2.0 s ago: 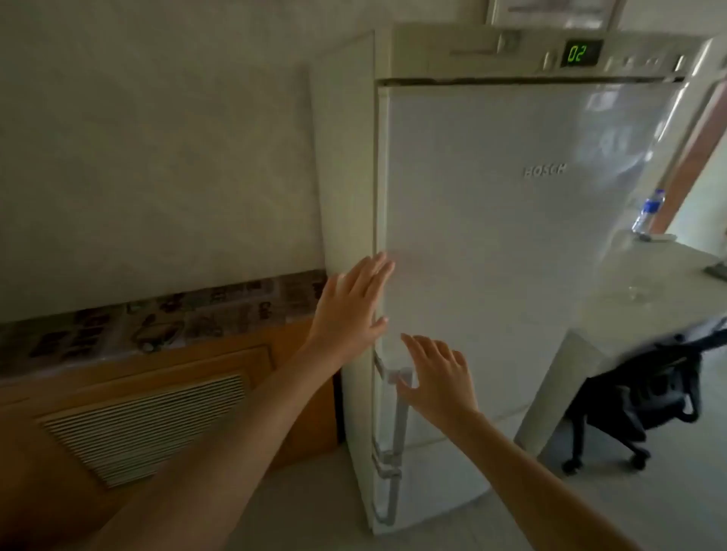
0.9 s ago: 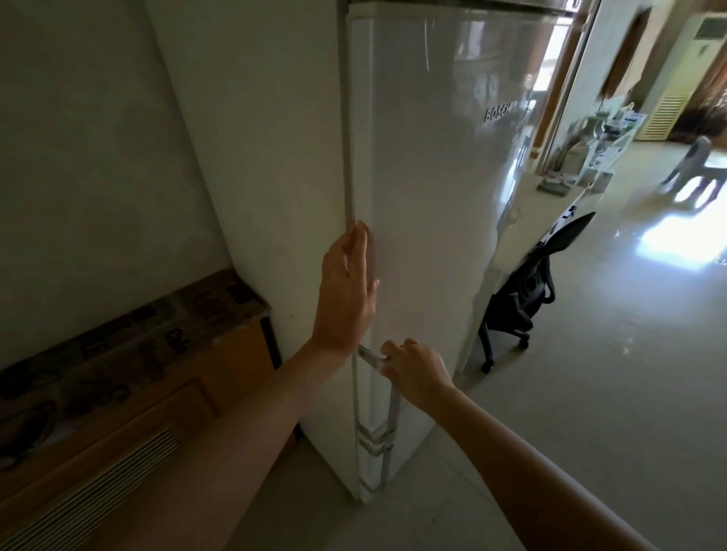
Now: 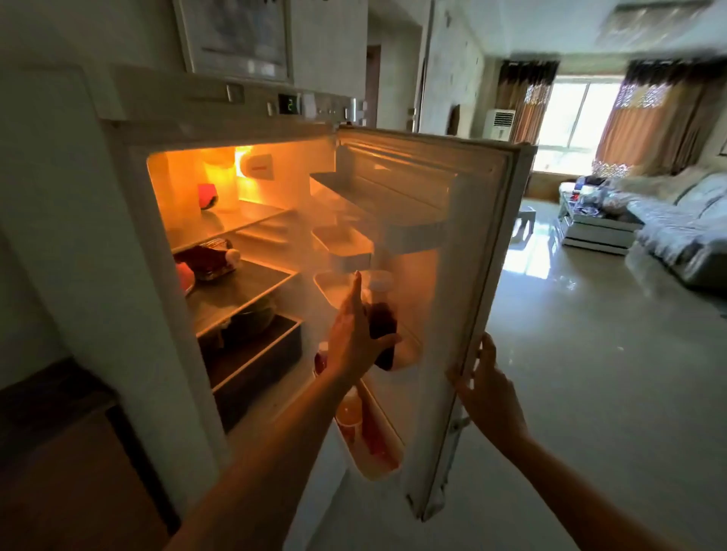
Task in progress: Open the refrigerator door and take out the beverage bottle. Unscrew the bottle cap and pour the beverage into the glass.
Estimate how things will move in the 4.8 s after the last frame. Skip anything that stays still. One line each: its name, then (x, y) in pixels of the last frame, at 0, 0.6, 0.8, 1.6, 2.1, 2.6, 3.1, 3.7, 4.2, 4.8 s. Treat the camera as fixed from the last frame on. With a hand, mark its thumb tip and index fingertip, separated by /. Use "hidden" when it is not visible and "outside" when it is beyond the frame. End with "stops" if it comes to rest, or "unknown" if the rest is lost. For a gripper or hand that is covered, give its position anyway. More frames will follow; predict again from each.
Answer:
white upper refrigerator door: (420, 295) (396, 301) (374, 311) (367, 311) stops
clear bottle of dark red beverage: (381, 329) (349, 330) (309, 335) (559, 404) (559, 328) (537, 260) (463, 231) (425, 219) (404, 216) (400, 213)
white bottle cap: (378, 282) (334, 287) (303, 285) (583, 328) (569, 284) (543, 231) (464, 214) (422, 205) (404, 198) (396, 196)
left hand: (400, 340)/(354, 273) (367, 340)/(332, 290) (331, 349)/(299, 289) (612, 435)/(553, 331) (595, 337)/(551, 290) (556, 263)/(532, 236) (477, 236)/(457, 217) (434, 222)/(417, 206) (413, 214)/(397, 206) (407, 211)/(391, 204)
right hand: (448, 368)/(480, 329) (431, 377)/(448, 336) (390, 382)/(410, 340) (610, 301)/(586, 301) (618, 274)/(611, 261) (584, 238)/(580, 220) (493, 212)/(485, 199) (428, 201)/(416, 201) (403, 199)/(398, 200) (394, 198)/(391, 197)

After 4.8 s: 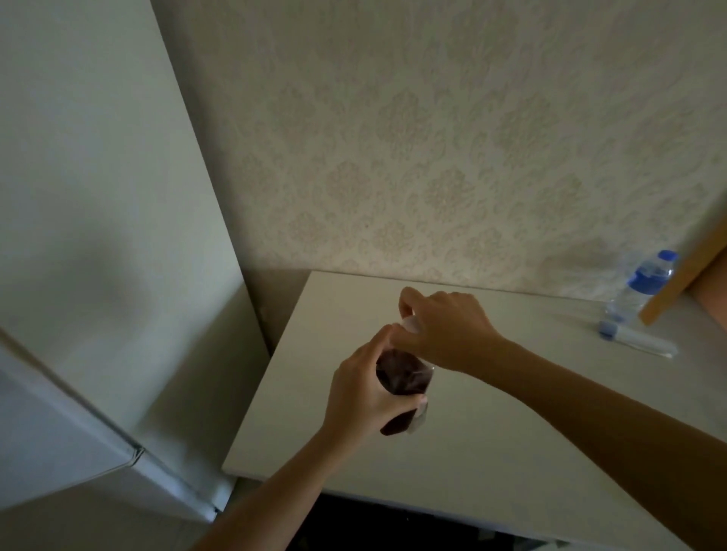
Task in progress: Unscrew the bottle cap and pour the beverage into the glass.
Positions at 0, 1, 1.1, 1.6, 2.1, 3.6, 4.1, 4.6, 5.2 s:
clear bottle of dark red beverage: (402, 381) (400, 403) (397, 394) (395, 399) (388, 402) (356, 414) (348, 387) (355, 359) (363, 355)
white bottle cap: (410, 325) (410, 355) (410, 337) (415, 345) (404, 356) hidden (439, 427) stops
small clear drinking glass: (418, 416) (418, 416) (418, 416) (418, 416) (418, 416) (408, 406) (412, 379) (422, 362) (426, 365)
left hand: (432, 400)/(402, 332) (420, 422)/(410, 354) (425, 416)/(410, 348) (420, 421)/(412, 348) (414, 428)/(403, 351) (369, 438)/(362, 382) (366, 414)/(358, 344) (357, 382)/(383, 312) (360, 377)/(399, 315)
right hand: (386, 324)/(404, 313) (411, 361)/(383, 349) (396, 346)/(387, 332) (399, 359)/(377, 327) (399, 352)/(382, 331) (395, 429)/(412, 387) (393, 407)/(413, 352) (403, 392)/(422, 328) (410, 395)/(423, 331)

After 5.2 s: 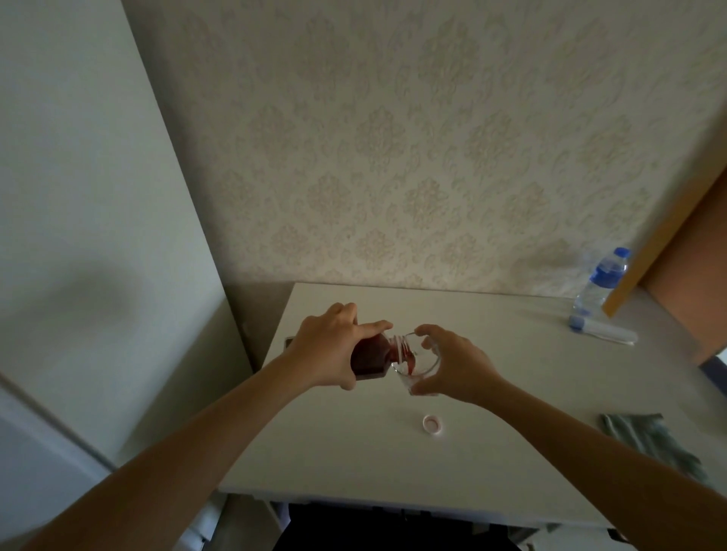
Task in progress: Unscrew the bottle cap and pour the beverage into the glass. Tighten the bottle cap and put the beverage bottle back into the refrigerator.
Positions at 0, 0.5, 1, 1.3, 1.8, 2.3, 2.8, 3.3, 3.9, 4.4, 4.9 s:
clear bottle of dark red beverage: (359, 356) (357, 358) (353, 365) (353, 377) (346, 391) (348, 397) (362, 411) (372, 394) (382, 376) (380, 367) (379, 362)
white bottle cap: (432, 424) (432, 424) (432, 424) (432, 424) (430, 422) (428, 420) (426, 419) (422, 347) (397, 316) (390, 297) (387, 286)
small clear drinking glass: (418, 361) (415, 365) (413, 363) (404, 359) (391, 394) (394, 402) stops
left hand: (357, 377)/(391, 315) (355, 381)/(389, 318) (360, 389)/(372, 321) (375, 392)/(351, 336) (359, 409)/(345, 361) (359, 418)/(347, 369) (375, 433)/(360, 381) (391, 416)/(367, 352) (408, 395)/(394, 317) (401, 380)/(386, 302) (411, 374)/(378, 304)
right hand: (406, 390)/(413, 329) (400, 391)/(411, 333) (396, 387)/(410, 333) (388, 382)/(406, 334) (378, 410)/(395, 374) (381, 424)/(400, 383) (426, 438)/(421, 414) (415, 362)/(418, 344) (399, 332)/(387, 312) (371, 303)/(368, 281) (379, 265)/(400, 272)

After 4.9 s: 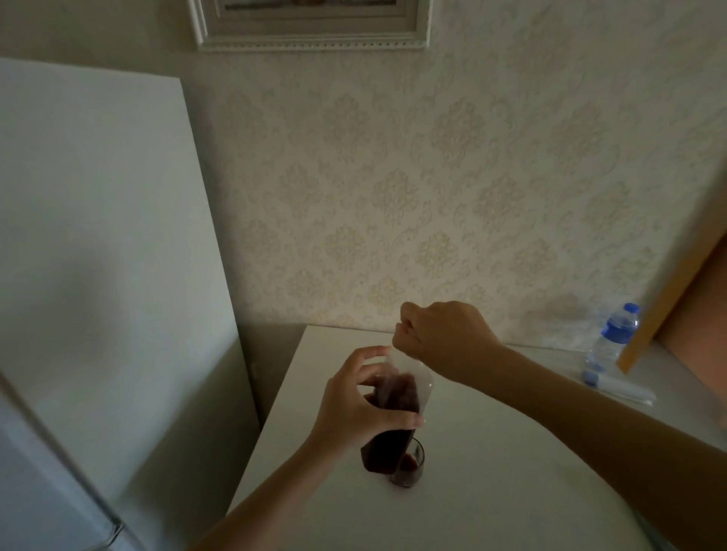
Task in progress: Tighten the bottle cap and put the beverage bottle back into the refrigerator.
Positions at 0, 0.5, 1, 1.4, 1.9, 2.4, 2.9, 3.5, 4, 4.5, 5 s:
white upper refrigerator door: (43, 489) (43, 489) (43, 489) (43, 489) (43, 489) (43, 489) (43, 489) (43, 489) (43, 489) (43, 489) outside
clear bottle of dark red beverage: (394, 412) (395, 398) (382, 391) (323, 382) (180, 465) hidden hidden hidden outside outside outside
white bottle cap: (406, 340) (407, 325) (400, 325) (328, 330) (157, 425) hidden hidden hidden hidden outside outside
left hand: (425, 426)/(394, 355) (428, 413)/(389, 345) (416, 408)/(376, 340) (346, 401)/(314, 343) (215, 501)/(131, 425) unknown
right hand: (396, 318)/(415, 325) (393, 317)/(399, 316) (381, 319)/(391, 319) (367, 357)/(360, 316) (285, 429)/(260, 397) unknown

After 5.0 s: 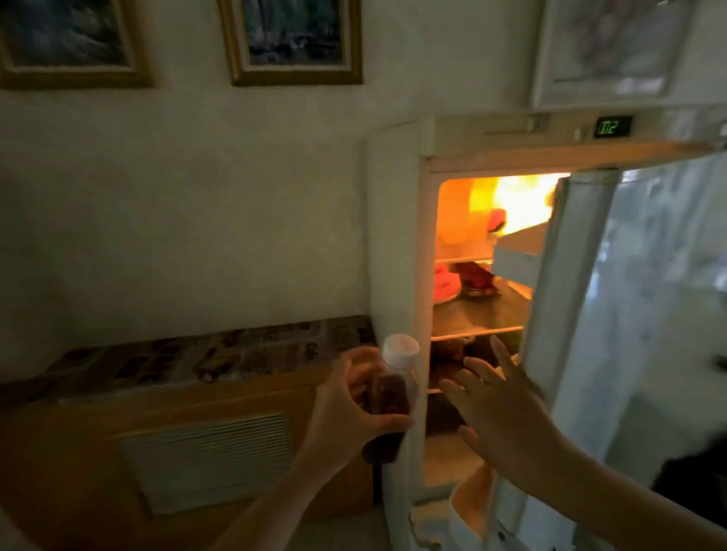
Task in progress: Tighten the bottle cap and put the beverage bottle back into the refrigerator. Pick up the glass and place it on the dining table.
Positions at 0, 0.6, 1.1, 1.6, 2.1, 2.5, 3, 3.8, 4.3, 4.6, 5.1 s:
white upper refrigerator door: (591, 352) outside outside outside (719, 405) (708, 429) (542, 401) (558, 323) (515, 336) stops
clear bottle of dark red beverage: (391, 406) (534, 380) (659, 407) (685, 430) (638, 432) (596, 433) hidden hidden hidden hidden hidden
white bottle cap: (400, 349) (555, 323) (696, 355) outside hidden hidden hidden hidden hidden hidden hidden
left hand: (418, 426)/(379, 355) (556, 404)/(534, 330) (699, 445)/(662, 359) outside/(698, 375) outside outside (532, 355)/(561, 311) (437, 299)/(455, 272) (534, 319)/(540, 282) (712, 380)/(703, 324) outside
right hand: (479, 461)/(463, 412) (583, 492)/(577, 472) (651, 457)/(659, 469) outside outside outside (492, 548)/(482, 504) (434, 417)/(433, 419) (542, 382)/(543, 376) outside unknown

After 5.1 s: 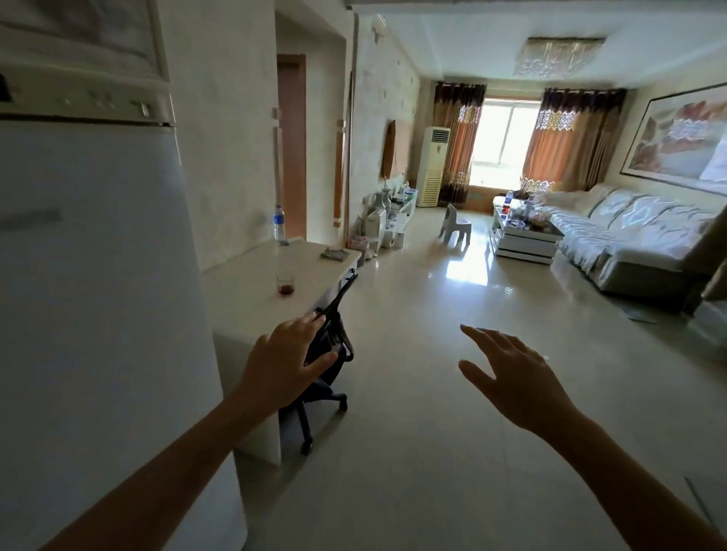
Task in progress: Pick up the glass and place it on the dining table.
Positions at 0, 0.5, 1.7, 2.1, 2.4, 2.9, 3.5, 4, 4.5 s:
small clear drinking glass: (285, 284) (285, 284) (285, 284) (285, 284) (285, 284) (284, 283) (312, 282) (433, 330) (641, 450)
left hand: (335, 352)/(321, 312) (357, 284)/(346, 268) (294, 257)/(279, 249) (286, 263)/(270, 259) (292, 273)/(276, 277) (297, 271)/(280, 277) (343, 280)/(330, 285) (489, 331)/(505, 344) (650, 403)/(704, 432)
right hand: (460, 361)/(464, 320) (431, 275)/(429, 255) (314, 244)/(304, 239) (296, 262)/(279, 256) (296, 278)/(275, 273) (296, 276)/(279, 275) (330, 274)/(314, 272) (444, 314)/(449, 325) (612, 412)/(685, 445)

